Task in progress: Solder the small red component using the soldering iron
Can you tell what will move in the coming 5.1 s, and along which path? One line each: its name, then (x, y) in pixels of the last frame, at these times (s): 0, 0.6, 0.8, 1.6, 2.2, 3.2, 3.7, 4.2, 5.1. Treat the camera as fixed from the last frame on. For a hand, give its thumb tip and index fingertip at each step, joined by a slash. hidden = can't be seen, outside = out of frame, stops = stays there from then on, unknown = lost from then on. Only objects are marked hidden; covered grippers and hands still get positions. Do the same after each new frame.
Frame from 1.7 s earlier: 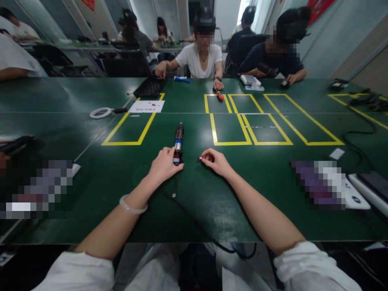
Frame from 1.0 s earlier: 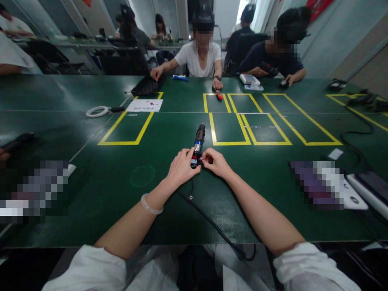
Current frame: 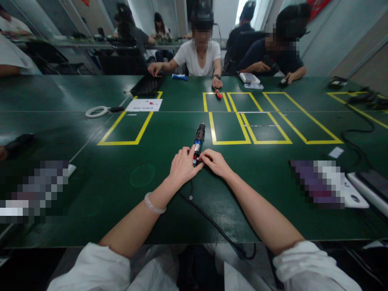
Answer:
black corded soldering iron with blue band: (198, 145) (197, 144) (193, 145) (139, 151) (94, 157) stops
small red component: (198, 159) (197, 159) (190, 162) hidden hidden (196, 160) stops
left hand: (202, 163)/(196, 146) (199, 161)/(194, 145) (193, 164)/(189, 147) unknown

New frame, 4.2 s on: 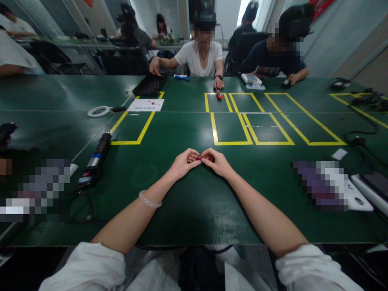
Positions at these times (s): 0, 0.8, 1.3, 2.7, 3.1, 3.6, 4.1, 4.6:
black corded soldering iron with blue band: (96, 158) (96, 158) (96, 158) (121, 154) (181, 144) (200, 145) stops
left hand: (201, 162)/(199, 157) (199, 161)/(199, 159) (198, 161)/(200, 157) (130, 171)/(120, 156) (185, 164)/(181, 147) (201, 166)/(199, 148) (201, 165)/(198, 147) (204, 162)/(198, 146)

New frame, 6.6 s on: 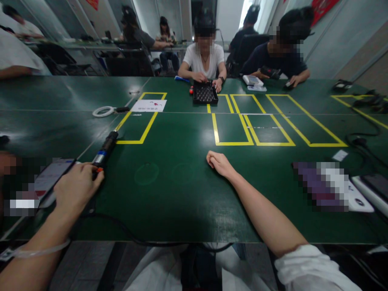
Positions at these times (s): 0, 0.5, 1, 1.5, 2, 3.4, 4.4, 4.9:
small red component: (99, 171) (155, 152) (204, 158) stops
left hand: (103, 171)/(96, 170) (155, 153)/(155, 151) (206, 157)/(206, 150) (202, 155)/(202, 156) (203, 160)/(201, 157) (200, 155)/(201, 157) (180, 160)/(181, 152) (104, 173)/(93, 163)
right hand: (212, 160)/(210, 164) (212, 159)/(210, 164) (205, 159)/(203, 157) (205, 157)/(204, 155) (204, 158)/(204, 158) stops

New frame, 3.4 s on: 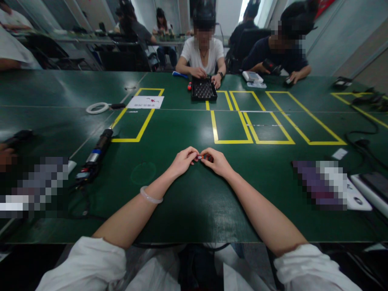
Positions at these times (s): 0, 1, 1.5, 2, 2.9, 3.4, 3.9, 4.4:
black corded soldering iron with blue band: (96, 154) (96, 154) (95, 154) (106, 153) (192, 143) (198, 145) stops
left hand: (198, 154)/(199, 156) (177, 159)/(179, 150) (98, 173)/(87, 162) (112, 173)/(108, 165) (193, 163)/(190, 147) (197, 165)/(196, 148) (201, 163)/(196, 146) (200, 159)/(195, 145)

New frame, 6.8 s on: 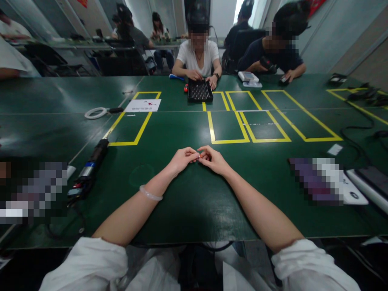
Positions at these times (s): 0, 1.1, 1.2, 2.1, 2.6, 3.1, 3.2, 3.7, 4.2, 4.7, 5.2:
black corded soldering iron with blue band: (90, 167) (90, 167) (90, 167) (90, 167) (90, 167) (90, 167) (92, 165) (99, 165) (166, 147) (195, 143) (195, 143)
left hand: (201, 155)/(198, 156) (199, 159)/(198, 156) (199, 160)/(198, 157) (197, 156)/(196, 158) (179, 161)/(181, 154) (99, 180)/(90, 173) (98, 182)/(90, 178) (107, 184)/(102, 179) (172, 166)/(165, 153) (198, 162)/(193, 149) (198, 162)/(193, 147)

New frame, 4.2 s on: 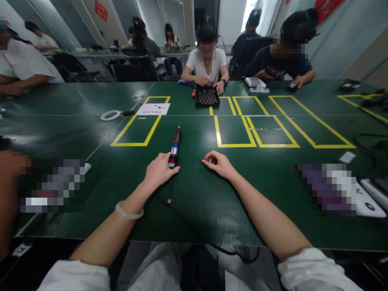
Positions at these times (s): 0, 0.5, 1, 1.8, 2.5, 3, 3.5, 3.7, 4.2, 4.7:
black corded soldering iron with blue band: (175, 148) (202, 145) (203, 146) (202, 144) (136, 156) (103, 164) stops
small red component: (203, 162) (208, 159) (204, 160) (203, 159) (134, 173) (98, 180) hidden hidden hidden (201, 164)
left hand: (179, 167)/(172, 155) (204, 164)/(200, 152) (204, 164)/(199, 149) (204, 161)/(200, 146) (136, 173)/(130, 160) (100, 181)/(95, 169) unknown

